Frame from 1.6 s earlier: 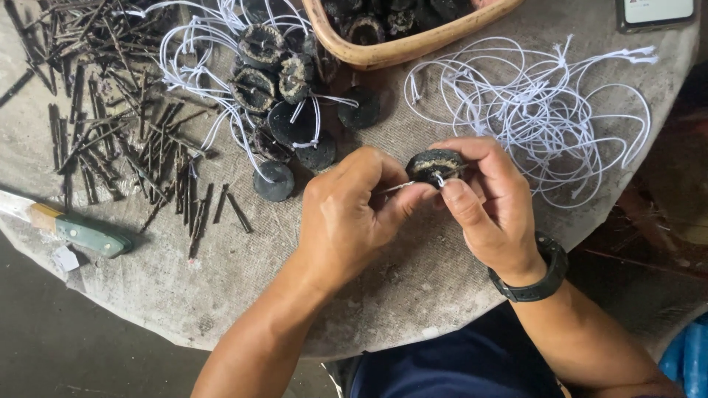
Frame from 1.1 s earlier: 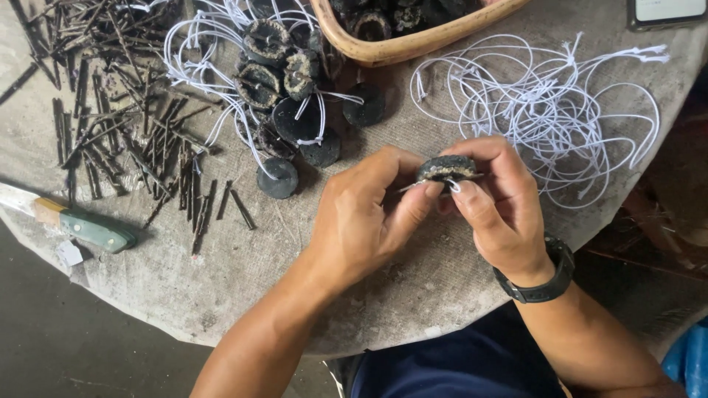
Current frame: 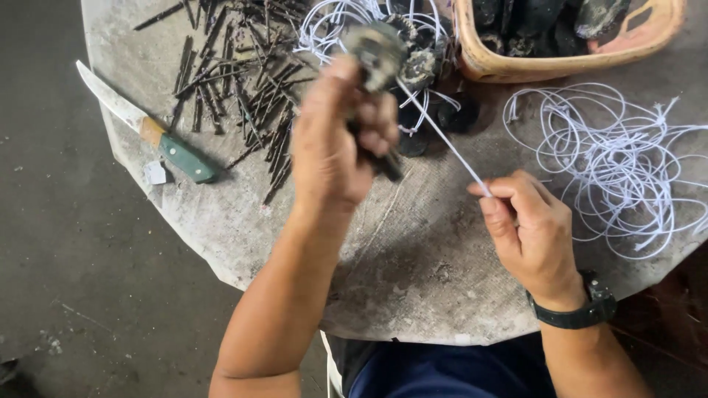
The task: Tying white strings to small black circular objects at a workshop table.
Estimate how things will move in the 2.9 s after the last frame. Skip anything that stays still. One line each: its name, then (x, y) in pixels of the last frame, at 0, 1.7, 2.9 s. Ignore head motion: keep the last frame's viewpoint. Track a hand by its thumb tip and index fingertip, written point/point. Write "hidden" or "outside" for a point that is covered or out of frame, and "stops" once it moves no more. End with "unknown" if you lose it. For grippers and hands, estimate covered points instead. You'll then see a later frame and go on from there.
black round disc: (373, 54) (399, 71) hidden
dark-handled metal hook tool: (379, 158) hidden (505, 179)
left hand: (343, 70)/(373, 62) (393, 104)/(383, 68) (484, 189)/(481, 183)
right hand: (483, 201)/(483, 195) (699, 70)/outside (520, 208)/(539, 164)

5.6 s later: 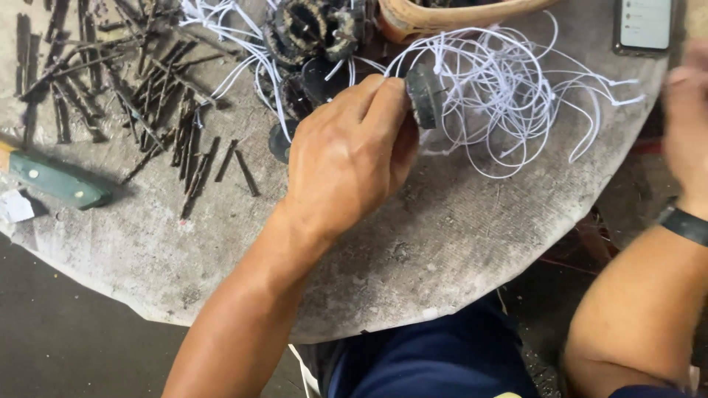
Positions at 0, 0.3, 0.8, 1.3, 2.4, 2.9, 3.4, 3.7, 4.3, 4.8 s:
black round disc: (424, 96) (426, 93) (418, 90) (419, 84) (428, 103) (485, 121) (507, 151) (476, 111) (501, 149) (486, 129)
knotted white string loop: (592, 84) (592, 82) (616, 64) (652, 37) (683, 58) (574, 158) (586, 118) (637, 129) (536, 115) (531, 141)
loose white string loop: hidden hidden hidden (605, 105) (610, 129) (490, 200) (526, 216) (449, 239) stops
left hand: (404, 115)/(398, 115) (402, 114)/(402, 110) (391, 113)/(390, 109) (393, 114)/(394, 106) (409, 127)/(404, 131) (494, 175)/(499, 130) (502, 216)/(512, 174) (473, 160)/(476, 130) (478, 155)/(476, 164) (474, 142)/(503, 129)
right hand: (689, 70)/(664, 69) (618, 97)/(635, 83) unknown

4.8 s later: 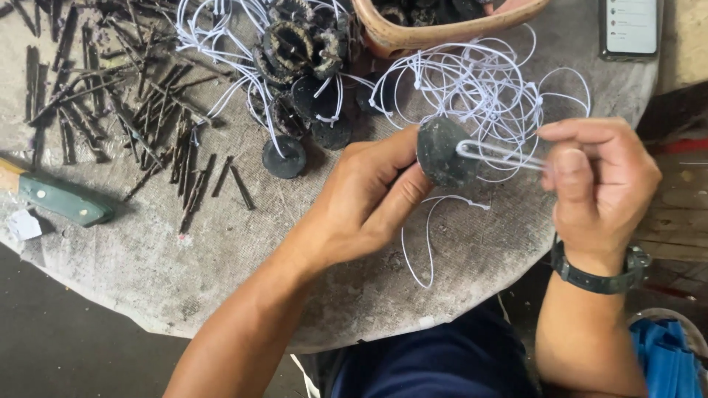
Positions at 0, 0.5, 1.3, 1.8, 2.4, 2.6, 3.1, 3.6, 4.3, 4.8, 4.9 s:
black round disc: (447, 151) (430, 125) (480, 153) (525, 131) outside (676, 27) (513, 41) (368, 76) (372, 79) (378, 66) (374, 68)
knotted white string loop: (507, 156) (537, 132) (507, 165) (591, 155) outside (672, 79) (524, 72) (436, 74) (446, 77) (455, 77) (452, 79)
loose white string loop: (426, 227) (426, 227) (426, 227) (426, 227) (426, 227) (559, 171) hidden hidden (581, 98) stops
dark-handled metal hook tool: hidden hidden hidden (339, 195) (333, 204) (348, 193) (400, 153) hidden hidden hidden (267, 84)
thin dark stick: hidden hidden hidden hidden hidden hidden hidden (182, 224) (263, 155) (349, 82) (349, 83)
left hand: (434, 165)/(466, 150) (415, 146)/(431, 140) (449, 174)/(449, 173) (448, 191)/(441, 184) (436, 216)/(427, 206) (453, 148)/(441, 145) (410, 156)/(403, 142) (196, 225)/(192, 228) (303, 94)/(308, 113) (317, 56)/(316, 51) (312, 57)/(312, 51)
right hand: (568, 155)/(547, 137) (641, 153)/(608, 151) (483, 166)/(489, 135) (549, 132)/(514, 123) outside outside/(677, 67) (554, 43)/(492, 46) (395, 87)/(376, 63) (389, 79)/(379, 32) (398, 70)/(385, 33) (390, 75)/(381, 35)

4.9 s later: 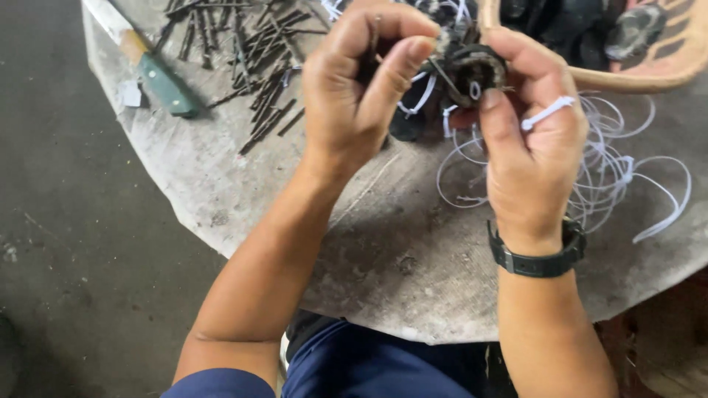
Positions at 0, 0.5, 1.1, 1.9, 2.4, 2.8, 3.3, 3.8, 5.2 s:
black round disc: (473, 75) (462, 75) (467, 69) (469, 70) (387, 30) outside (414, 8) (391, 10) (391, 10)
knotted white string loop: (544, 114) (532, 114) (540, 104) (533, 119) (497, 88) (410, 25) outside hidden hidden
dark-handled metal hook tool: (373, 50) (384, 60) (408, 57) (425, 77) (372, 119) (351, 102) hidden hidden hidden
thin dark stick: (445, 77) (447, 73) (462, 76) (428, 60) (405, 50) hidden hidden hidden hidden
left hand: (423, 41)/(425, 37) (433, 42)/(432, 39) (450, 51)/(438, 56) (465, 77)/(436, 81) (377, 21)/(384, 45) outside (404, 40)/outside (420, 30)/outside (444, 76)/(435, 15)
right hand: (486, 86)/(495, 46) (474, 90)/(485, 41) (481, 86)/(482, 38) (480, 95)/(496, 48) (598, 70)/(607, 6) (600, 88)/outside outside outside outside

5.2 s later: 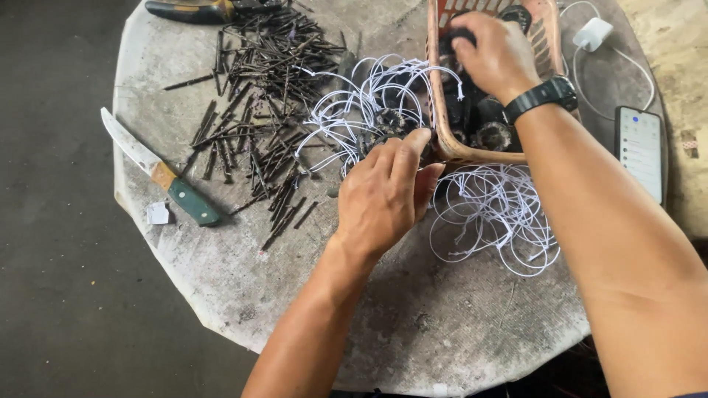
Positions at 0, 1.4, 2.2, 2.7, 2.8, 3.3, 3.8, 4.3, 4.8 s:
black round disc: (460, 42) (454, 162) (369, 105) (428, 135) (433, 137) (488, 191) (503, 203) (491, 185) (455, 158)
knotted white string loop: (592, 220) (592, 220) (572, 198) (537, 191) (602, 173) (590, 203) (577, 209) (567, 199) (591, 194)
left hand: (435, 166)/(421, 130) (452, 176)/(436, 173) (361, 122)/(355, 117) (417, 148)/(409, 142) (421, 150)/(414, 145) (470, 191)/(470, 192) (492, 204)/(487, 216) (478, 191)/(472, 202) (448, 170)/(457, 173)
right hand: (458, 39)/(452, 25) (462, 181)/(454, 142) (604, 176)/(592, 165) (543, 189)/(528, 179) (621, 171)/(592, 162) (687, 150)/(652, 149) (664, 181)/(641, 169) (649, 184)/(626, 178) (665, 161)/(657, 156)

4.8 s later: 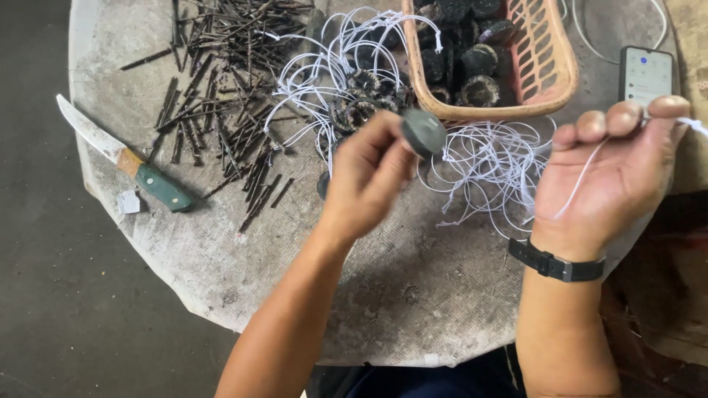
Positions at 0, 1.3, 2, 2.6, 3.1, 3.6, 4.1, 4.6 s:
black round disc: (423, 132) (469, 166) (480, 174) (457, 149) (431, 165) (406, 180) (384, 193) (375, 200)
knotted white string loop: (592, 158) (496, 164) (540, 166) (510, 152) (470, 170) (433, 186) (398, 201) (389, 209)
dark-handled metal hook tool: hidden hidden hidden hidden hidden hidden (201, 272) (346, 255)
thin dark stick: hidden hidden hidden hidden hidden hidden (251, 184) (366, 231)
left hand: (415, 146)/(426, 149) (462, 172)/(457, 187) (469, 179)/(469, 188) (447, 158)/(451, 164) (460, 175)/(473, 147) (386, 186)/(393, 178) (272, 207)/(267, 211) (343, 253)/(343, 256)
right hand: (672, 116)/(663, 111) (492, 163)/(480, 151) (617, 98)/(598, 95) (578, 134)/(573, 129) unknown

